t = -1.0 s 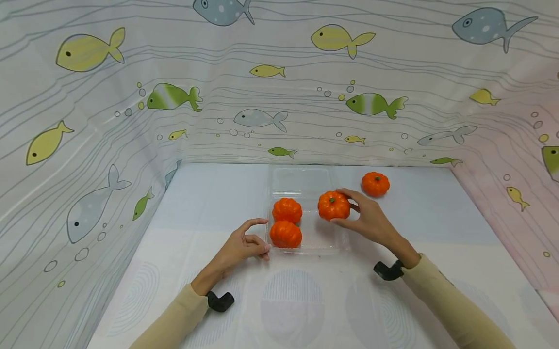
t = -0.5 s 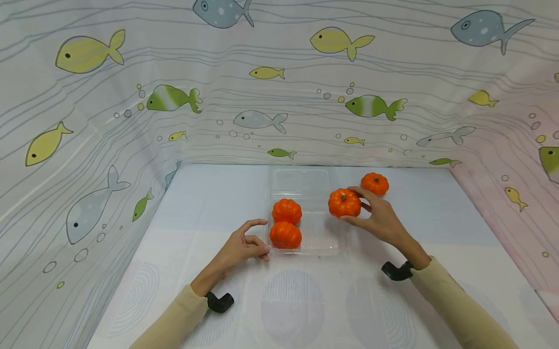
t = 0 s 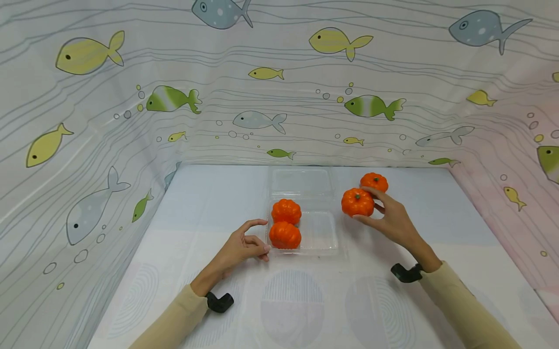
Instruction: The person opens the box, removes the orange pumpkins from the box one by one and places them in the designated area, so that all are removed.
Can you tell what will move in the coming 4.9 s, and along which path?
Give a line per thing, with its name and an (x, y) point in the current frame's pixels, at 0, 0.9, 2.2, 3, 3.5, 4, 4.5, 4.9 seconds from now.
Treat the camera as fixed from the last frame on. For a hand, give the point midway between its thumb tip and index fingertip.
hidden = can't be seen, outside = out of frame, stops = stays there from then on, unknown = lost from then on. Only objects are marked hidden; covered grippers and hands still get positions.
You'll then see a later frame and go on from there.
small orange pumpkin: (357, 203) (385, 201) (408, 189) stops
right hand: (354, 205) (383, 202) (408, 188) (409, 186) (407, 185) (413, 177) (403, 174) (383, 179)

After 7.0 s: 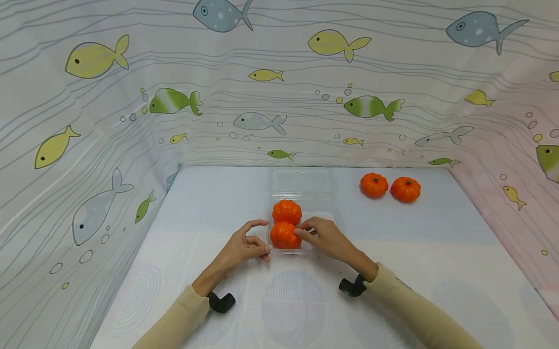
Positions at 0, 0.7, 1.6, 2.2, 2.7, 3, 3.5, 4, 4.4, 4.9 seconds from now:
small orange pumpkin: (286, 236) (284, 237) (285, 233) (286, 232) (290, 227) (293, 225) (301, 221) (311, 217) (320, 215) (332, 212)
right hand: (291, 233) (283, 236) (282, 234) (282, 234) (287, 229) (291, 225) (298, 222) (309, 218) (318, 217) (330, 214)

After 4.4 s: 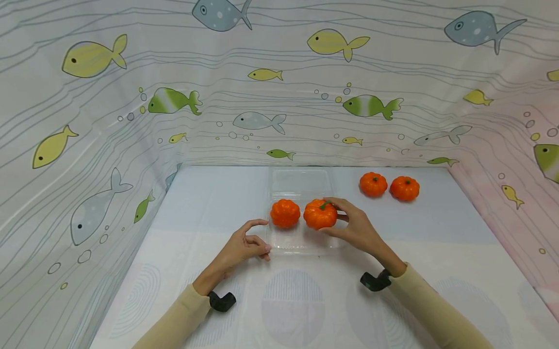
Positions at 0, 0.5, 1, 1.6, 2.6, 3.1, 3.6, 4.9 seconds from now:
small orange pumpkin: (320, 214) (331, 211) (343, 208) (361, 205) (376, 206) stops
right hand: (317, 216) (329, 213) (341, 210) (358, 206) (375, 206) (376, 207) (378, 203) (359, 189)

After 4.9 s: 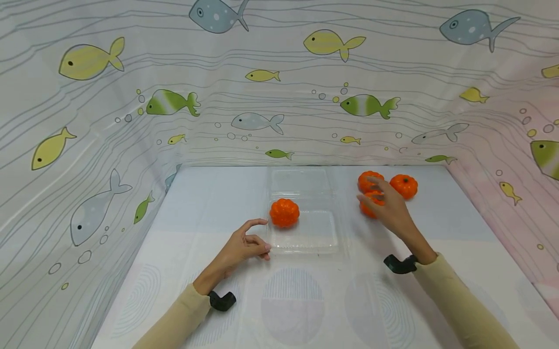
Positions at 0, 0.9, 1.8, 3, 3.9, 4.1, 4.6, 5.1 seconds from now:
small orange pumpkin: (284, 213) (284, 213) (284, 213) (283, 226) (284, 233) (284, 233) (288, 221) (293, 214)
right hand: (357, 188) (310, 194) (281, 204) (283, 222) (279, 234) (279, 233) (283, 222) (288, 213)

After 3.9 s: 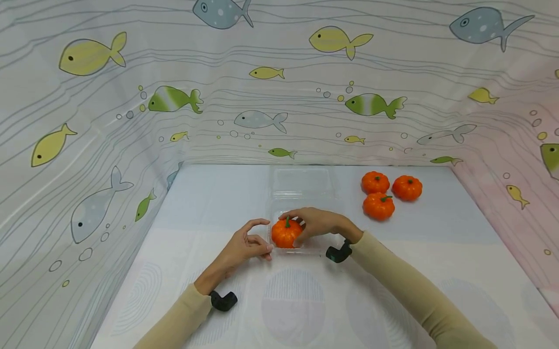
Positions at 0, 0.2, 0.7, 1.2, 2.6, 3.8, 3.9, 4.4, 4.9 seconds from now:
small orange pumpkin: (286, 234) (287, 233) (291, 222) (296, 215) (323, 208) (354, 207) (357, 207) (372, 206) (387, 208)
right hand: (282, 234) (281, 233) (285, 222) (290, 214) (318, 207) (352, 205) (354, 205) (370, 205) (386, 206)

